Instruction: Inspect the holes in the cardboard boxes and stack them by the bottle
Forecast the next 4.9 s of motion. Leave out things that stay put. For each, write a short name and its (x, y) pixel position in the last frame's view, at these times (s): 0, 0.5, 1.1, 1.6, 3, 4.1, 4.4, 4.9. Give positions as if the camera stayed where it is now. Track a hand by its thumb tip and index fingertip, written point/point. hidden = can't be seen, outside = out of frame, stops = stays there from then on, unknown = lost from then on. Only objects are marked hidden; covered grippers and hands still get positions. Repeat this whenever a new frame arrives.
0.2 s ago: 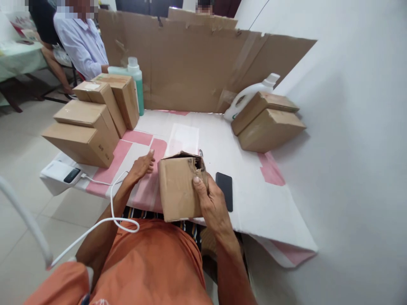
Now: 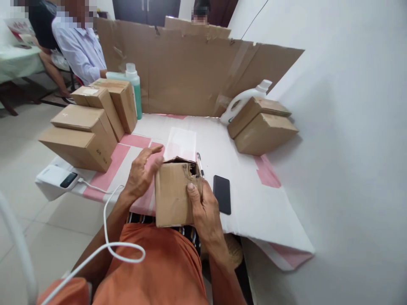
small cardboard box with a torn corner: (177, 192) (174, 206) (163, 192) (165, 193) stops
black and clear pen: (200, 164) (200, 164) (200, 164) (200, 164) (202, 158) (222, 162) (251, 157) (206, 170)
left hand: (161, 155)/(163, 147) (186, 184)/(180, 174) (173, 180)/(164, 172) (165, 181)/(165, 174) (178, 178)/(172, 162) (185, 188)/(172, 163) (182, 187)/(172, 163) (181, 185)/(171, 162)
right hand: (191, 182)/(187, 174) (187, 199)/(191, 180) (175, 198)/(182, 177) (178, 191)/(175, 181) (202, 165)/(202, 167) (208, 179)/(201, 182) (225, 164)/(221, 167) (205, 178)/(209, 179)

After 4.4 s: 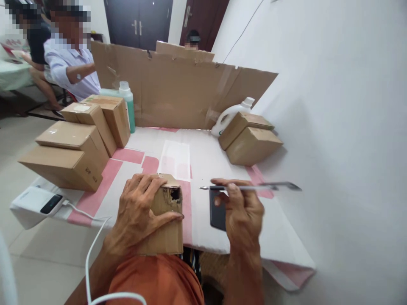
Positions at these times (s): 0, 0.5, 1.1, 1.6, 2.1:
small cardboard box with a torn corner: (163, 216) (162, 216) (163, 218) (156, 209) (163, 182)
black and clear pen: (251, 187) (202, 187) (199, 197) stops
black smartphone: (218, 209) (218, 209) (217, 217) (204, 224) (172, 241)
left hand: (178, 209)/(167, 182) (177, 206)/(166, 182) (181, 210)/(168, 183) (162, 198)/(169, 186) (160, 198)/(169, 186)
right hand: (221, 183)/(218, 185) (201, 192)/(205, 193) (213, 214)/(213, 213) unknown

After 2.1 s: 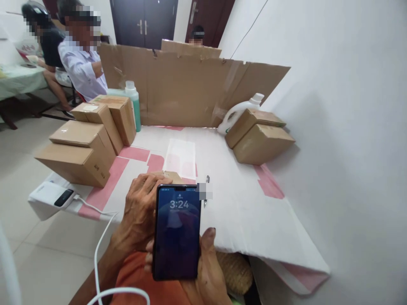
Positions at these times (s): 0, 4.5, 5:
small cardboard box with a torn corner: (169, 179) (143, 126) (143, 126)
plain cardboard box with a corner hole: (262, 145) (247, 145) (229, 142)
black smartphone: (177, 232) (227, 210) (227, 210)
left hand: (166, 194)/(175, 182) (224, 144)/(217, 140) (210, 141)/(208, 140)
right hand: (209, 228)/(162, 231) (294, 150)/(266, 153) (249, 147)/(228, 143)

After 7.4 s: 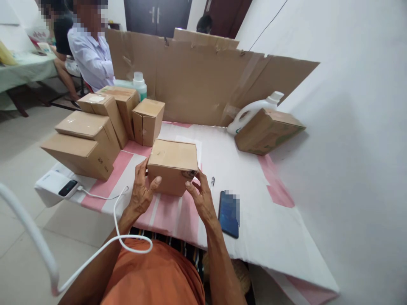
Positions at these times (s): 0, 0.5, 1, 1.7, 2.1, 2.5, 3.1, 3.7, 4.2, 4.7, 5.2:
plain cardboard box with a corner hole: (172, 167) (172, 180) (168, 219) (162, 243) stops
black and clear pen: (212, 184) (212, 184) (212, 184) (212, 184) (212, 184) (212, 184) (212, 189) (208, 223) (216, 224) (202, 191) (204, 187)
left hand: (158, 176)/(152, 158) (155, 170)/(157, 173) (160, 193)/(151, 170) (177, 209)/(174, 197) (175, 204)/(167, 203) (176, 203)/(167, 201) (184, 225)/(171, 198) stops
right hand: (188, 182)/(193, 165) (187, 177)/(182, 174) (184, 206)/(181, 217) (191, 208)/(185, 192) (182, 209)/(180, 194) (186, 210)/(180, 193) (208, 194)/(211, 199) (192, 210)/(189, 208) (201, 212)/(198, 216) (199, 197)/(203, 197) (218, 215)/(233, 219)

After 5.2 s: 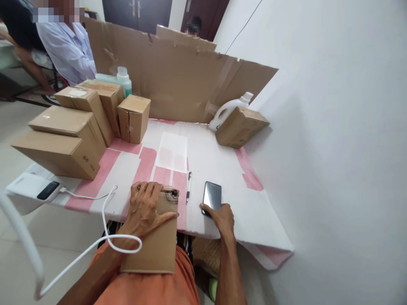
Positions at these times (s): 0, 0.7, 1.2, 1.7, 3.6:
plain cardboard box with a corner hole: (153, 231) (145, 240) (138, 242) (152, 232) (164, 173)
black smartphone: (212, 199) (175, 221) (172, 223) hidden (213, 201)
left hand: (176, 212)/(163, 191) (157, 196)/(162, 193) (154, 195)/(162, 196) (164, 202)/(163, 189) (137, 190)/(140, 182)
right hand: (203, 203)/(216, 206) (186, 228)/(172, 218) (184, 235)/(171, 224) unknown

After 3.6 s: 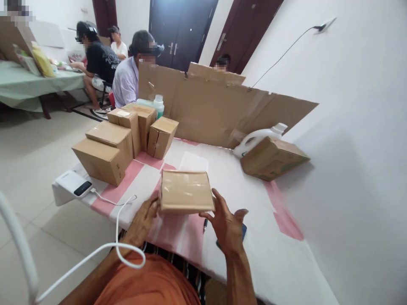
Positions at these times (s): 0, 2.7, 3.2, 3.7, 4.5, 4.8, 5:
plain cardboard box with a corner hole: (186, 191) (139, 150) stops
cardboard box with green tape and print: (272, 159) (253, 151) (201, 154) (176, 188) (184, 186) (182, 183) (183, 179)
left hand: (158, 202)/(160, 195) (236, 154)/(226, 150) (181, 162)/(181, 159) (147, 186)/(152, 193) (162, 194)/(159, 176) (165, 195)/(162, 176) (167, 190)/(162, 169)

